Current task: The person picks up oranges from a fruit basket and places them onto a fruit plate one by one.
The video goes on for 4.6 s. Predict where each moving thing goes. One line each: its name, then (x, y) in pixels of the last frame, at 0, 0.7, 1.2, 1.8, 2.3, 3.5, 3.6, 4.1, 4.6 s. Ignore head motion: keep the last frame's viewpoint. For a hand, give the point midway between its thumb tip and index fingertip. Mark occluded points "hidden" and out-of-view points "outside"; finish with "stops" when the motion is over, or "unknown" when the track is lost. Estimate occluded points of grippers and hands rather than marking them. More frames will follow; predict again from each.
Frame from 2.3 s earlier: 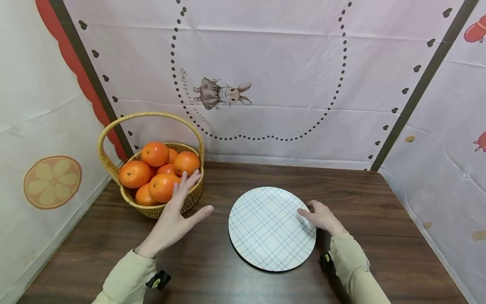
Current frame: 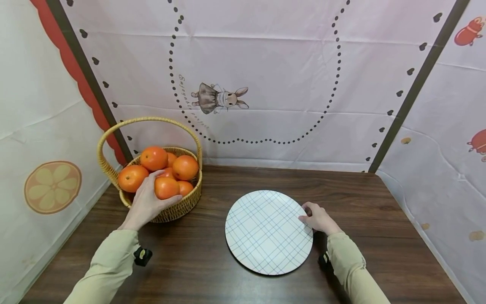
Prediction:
orange: (166, 187) (191, 191) (211, 197) (228, 193) (236, 192) (246, 197) stops
left hand: (165, 182) (187, 186) (206, 192) (222, 189) (231, 188) (241, 195) stops

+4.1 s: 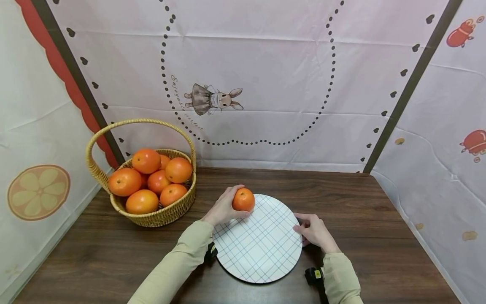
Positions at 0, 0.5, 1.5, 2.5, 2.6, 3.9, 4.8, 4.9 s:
left hand: (238, 199) (238, 198) (237, 196) (210, 192) (202, 188) (172, 173) (176, 169) (176, 168)

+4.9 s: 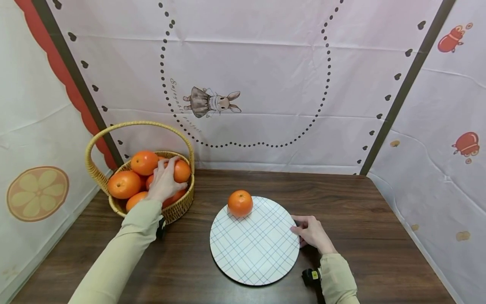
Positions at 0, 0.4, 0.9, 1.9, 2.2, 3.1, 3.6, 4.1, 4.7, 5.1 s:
orange: (178, 171) (179, 171) (179, 171) (180, 175) (186, 179) (203, 194) (209, 201) (214, 208) (219, 218) (223, 222)
left hand: (174, 169) (175, 169) (175, 169) (174, 171) (179, 176) (199, 190) (202, 197) (208, 204) (214, 214) (218, 218)

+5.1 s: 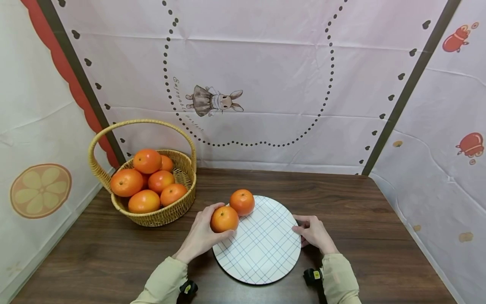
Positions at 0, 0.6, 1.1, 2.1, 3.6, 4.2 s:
left hand: (220, 217) (222, 220) (223, 219) (224, 219) (204, 199) (166, 184)

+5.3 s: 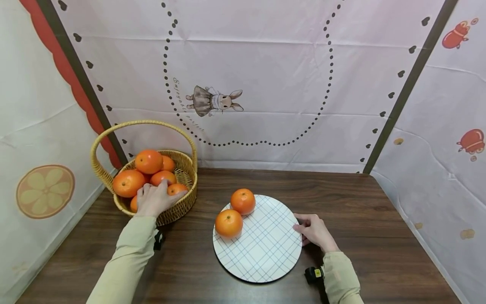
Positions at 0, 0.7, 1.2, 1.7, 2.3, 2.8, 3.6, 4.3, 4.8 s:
orange: (175, 194) (175, 190) (174, 186) (176, 185) (184, 192) (203, 202) (230, 209) (247, 213) (252, 214)
left hand: (169, 188) (168, 185) (168, 182) (169, 182) (179, 186) (197, 195) (225, 203) (243, 208) (247, 211)

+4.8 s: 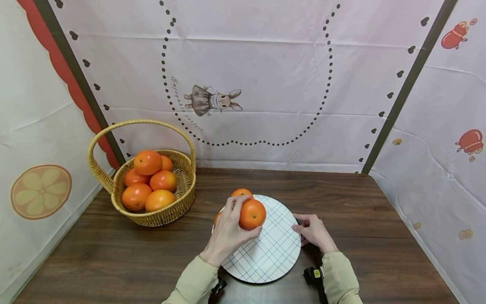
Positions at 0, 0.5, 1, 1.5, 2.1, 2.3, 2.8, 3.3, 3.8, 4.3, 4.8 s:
orange: (251, 215) (256, 219) stops
left hand: (246, 212) (250, 216) (251, 220) (251, 221) (250, 221) (250, 220) (249, 219) (250, 218) (249, 218) (237, 210) (175, 188)

